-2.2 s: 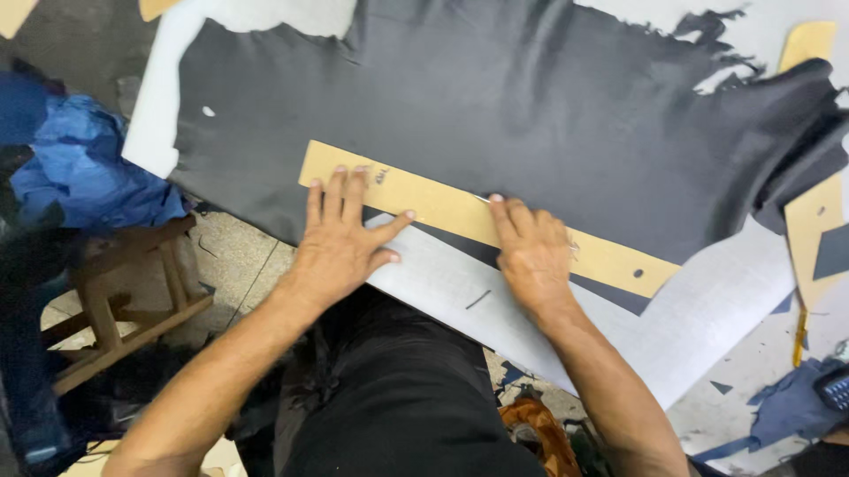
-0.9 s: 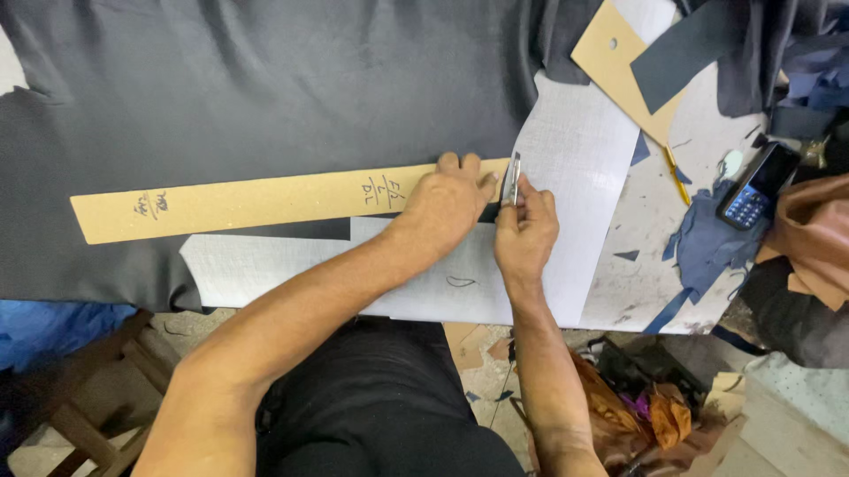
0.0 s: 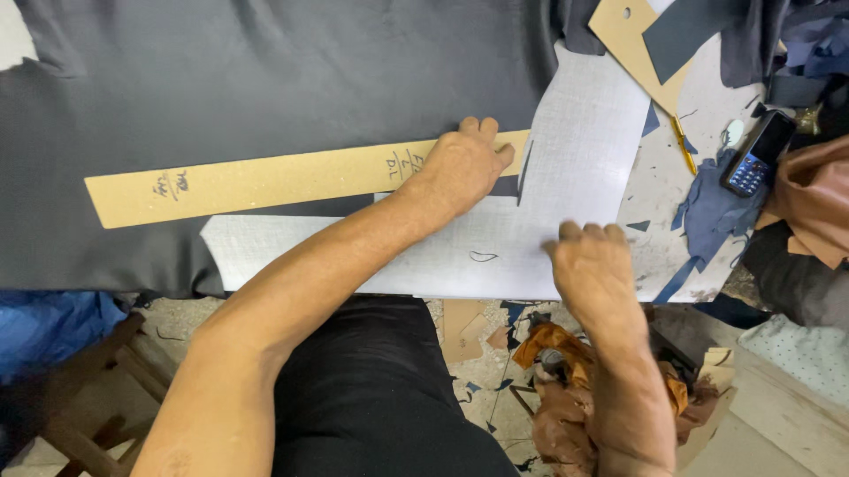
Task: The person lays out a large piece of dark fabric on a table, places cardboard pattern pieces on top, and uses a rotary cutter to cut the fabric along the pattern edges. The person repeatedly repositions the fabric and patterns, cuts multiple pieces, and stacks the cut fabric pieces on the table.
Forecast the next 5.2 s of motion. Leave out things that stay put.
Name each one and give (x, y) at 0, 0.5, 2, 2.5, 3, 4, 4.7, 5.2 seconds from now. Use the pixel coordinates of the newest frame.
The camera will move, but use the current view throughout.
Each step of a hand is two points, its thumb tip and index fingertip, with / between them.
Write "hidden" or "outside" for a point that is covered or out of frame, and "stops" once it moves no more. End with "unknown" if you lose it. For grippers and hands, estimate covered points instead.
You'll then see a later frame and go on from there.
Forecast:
large black leather hide: (279, 80) (279, 80) (279, 80) (279, 80) (279, 80) (279, 80) (376, 22) (375, 60)
long cardboard strip pattern: (305, 178) (305, 178) (305, 178) (305, 178) (305, 178) (328, 182) (600, 79) (634, 111)
metal cutting knife: (336, 207) (217, 241) (340, 200) (377, 191) (529, 184) (418, 167) (729, 132) (545, 142)
long dark leather strip: hidden hidden hidden hidden hidden (413, 148) (607, 58) (648, 86)
left hand: (476, 171)/(499, 153) (206, 176)/(229, 174) (178, 180)/(257, 177) (380, 173)/(414, 154) (344, 171)/(393, 141) (326, 199)/(336, 158) (446, 120)/(451, 60) (404, 131)/(408, 95)
right hand: (559, 252)/(542, 238) (231, 266)/(222, 233) (371, 211)/(337, 189) (417, 209)/(392, 184) (557, 187)/(542, 165) (438, 178)/(435, 169) (749, 117)/(743, 124) (572, 137)/(574, 103)

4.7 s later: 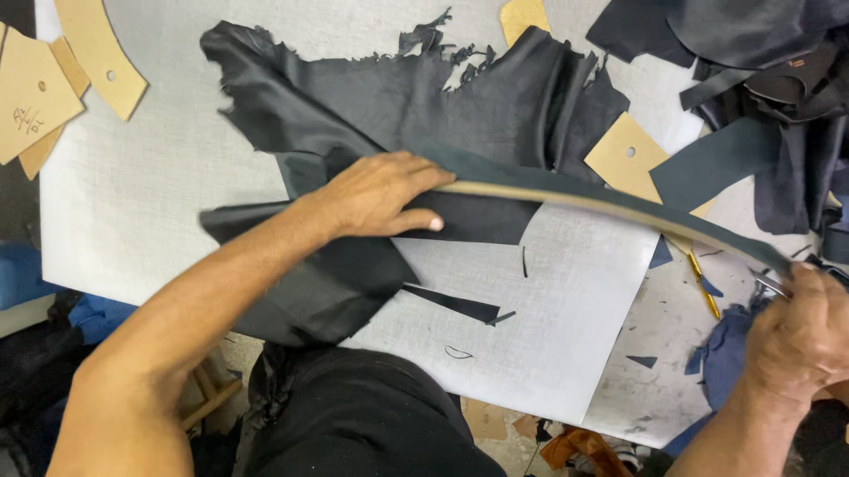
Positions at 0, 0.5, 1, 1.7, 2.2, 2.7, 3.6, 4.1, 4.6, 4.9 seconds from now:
large black leather hide: (398, 139) (403, 161) (377, 147) (276, 213) (259, 222) (171, 347) (315, 192) (269, 197) (278, 191) (283, 187)
long cardboard strip pattern: (610, 208) (624, 259) (624, 259) (624, 259) (624, 259) (624, 259) (624, 259) (624, 259) (624, 259) (715, 270)
metal cutting knife: (769, 284) (553, 255) (677, 181) (508, 218) (455, 146) (485, 209) (528, 299) (492, 309) (618, 277) (657, 228)
long dark leather strip: (610, 193) (634, 236) (741, 179) (803, 241) stops
left hand: (438, 230)/(452, 179) (414, 225)/(422, 196) (178, 203)/(159, 181) (55, 295)/(42, 260) (104, 241)/(97, 246) outside (46, 169)/(26, 157) (47, 184)/(41, 186) unknown
right hand: (793, 273)/(788, 278) (584, 255)/(583, 225) (665, 204)/(671, 192) (488, 224)/(510, 198) (441, 161)/(455, 164) (476, 432)/(482, 432) (508, 295)/(520, 306) (471, 312)/(482, 317) (613, 281)/(621, 259) (643, 256)/(668, 210)

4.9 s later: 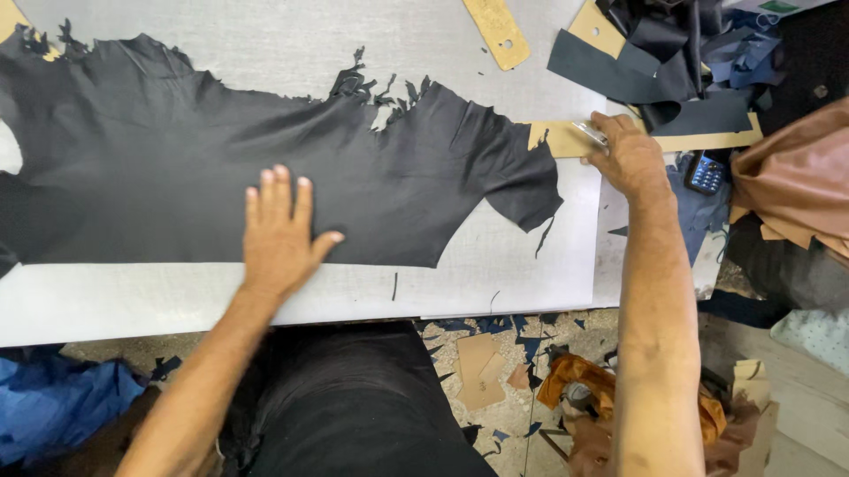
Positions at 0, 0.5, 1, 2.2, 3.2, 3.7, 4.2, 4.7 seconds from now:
long cardboard strip pattern: (650, 136) (642, 82) (618, 74) (251, 235) (254, 238) (249, 236) stops
metal cutting knife: (590, 134) (634, 58) hidden (477, 281) (435, 273) (457, 257) (458, 259) (443, 264)
left hand: (340, 234)/(299, 178) (459, 284)/(462, 221) (440, 263)/(452, 205) (126, 262)/(101, 238) (81, 259)/(60, 235) (76, 248)/(64, 226) (97, 248)/(71, 227) (78, 255)/(64, 230)
right hand: (586, 160)/(594, 117) (621, 83)/(636, 71) (600, 41)/(613, 34) (453, 272)/(464, 253) (438, 266)/(437, 253) (447, 252)/(452, 240) (448, 253)/(457, 239) (446, 256)/(448, 242)

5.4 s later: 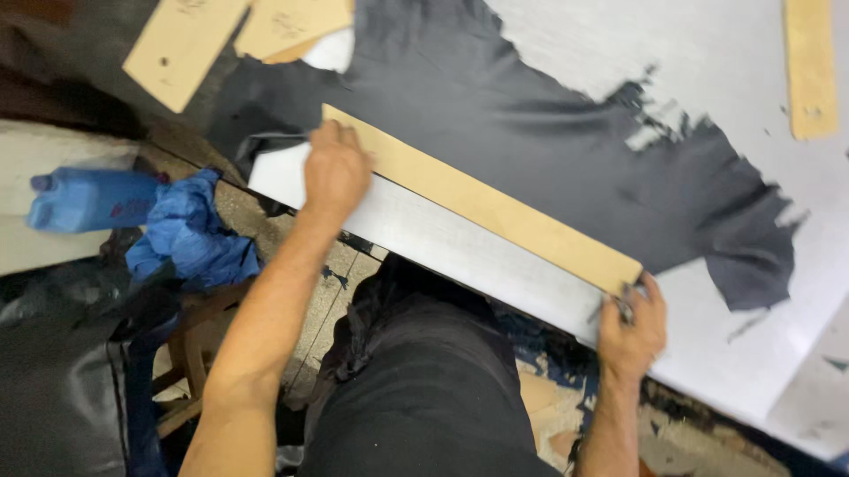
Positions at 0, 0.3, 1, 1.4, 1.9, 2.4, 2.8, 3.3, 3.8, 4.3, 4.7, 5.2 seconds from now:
metal cutting knife: (624, 307) (535, 198) (361, 123) (513, 204) (505, 195) (501, 201) (665, 305) (612, 318) (487, 303) (355, 172) (344, 207) (370, 191)
left hand: (375, 156)/(350, 131) (425, 184)/(365, 136) (417, 179)/(371, 137) (428, 201)/(350, 138) (419, 192)/(344, 128) (508, 303)/(518, 251) (510, 306)/(534, 250) (564, 307)/(608, 280) (465, 211)/(467, 201) (419, 165)/(415, 158) (423, 175)/(429, 186) (395, 179)/(442, 200)
right hand: (622, 302)/(633, 288) (553, 227)/(551, 198) (379, 139)/(371, 120) (538, 224)/(521, 198) (534, 216)/(518, 192) (525, 232)/(522, 203) (673, 326)/(676, 308) (604, 331)/(618, 310) (478, 322)/(489, 296) (350, 180)/(361, 157) (343, 219)/(351, 200) (396, 223)/(385, 193)

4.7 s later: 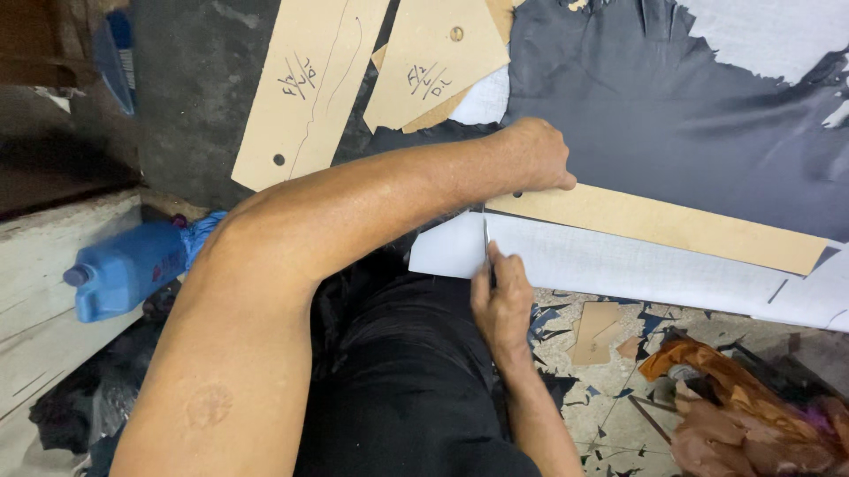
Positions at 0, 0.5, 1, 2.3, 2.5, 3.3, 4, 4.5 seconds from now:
large black leather hide: (663, 119) (663, 119) (663, 119) (663, 119) (663, 119) (663, 119) (556, 153) (675, 149)
long cardboard strip pattern: (657, 223) (657, 223) (657, 223) (803, 329) (759, 416) hidden hidden hidden
metal cutting knife: (487, 245) (501, 217) hidden (671, 417) (647, 442) outside outside outside
long dark leather strip: hidden hidden hidden (616, 210) (616, 210) (783, 263) outside outside
left hand: (539, 179)/(542, 186) (516, 193)/(568, 201) (665, 235)/(642, 217) (648, 243)/(661, 236) (685, 225)/(688, 210) (626, 252)/(616, 231) (496, 177)/(479, 159) (664, 166)/(664, 140)
right hand: (489, 258)/(493, 236) (540, 245)/(522, 217) (593, 263)/(587, 242) (665, 396)/(667, 397) (640, 419)/(641, 420) outside outside outside

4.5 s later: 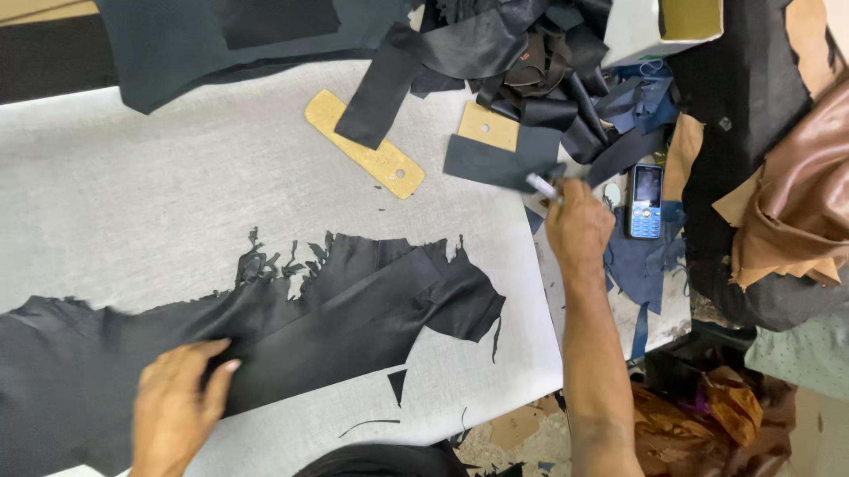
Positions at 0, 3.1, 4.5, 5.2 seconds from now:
large black leather hide: (239, 344) (221, 351) stops
metal cutting knife: (543, 187) (502, 260) (512, 262) (513, 288)
curved dark teal leather piece: (497, 164) hidden (360, 270) (319, 98)
white cutting board: (252, 232) (302, 218) (233, 246) (250, 259)
right hand: (549, 197)/(549, 184) (516, 275)/(530, 257) (516, 265)/(521, 258) (515, 282)/(519, 285)

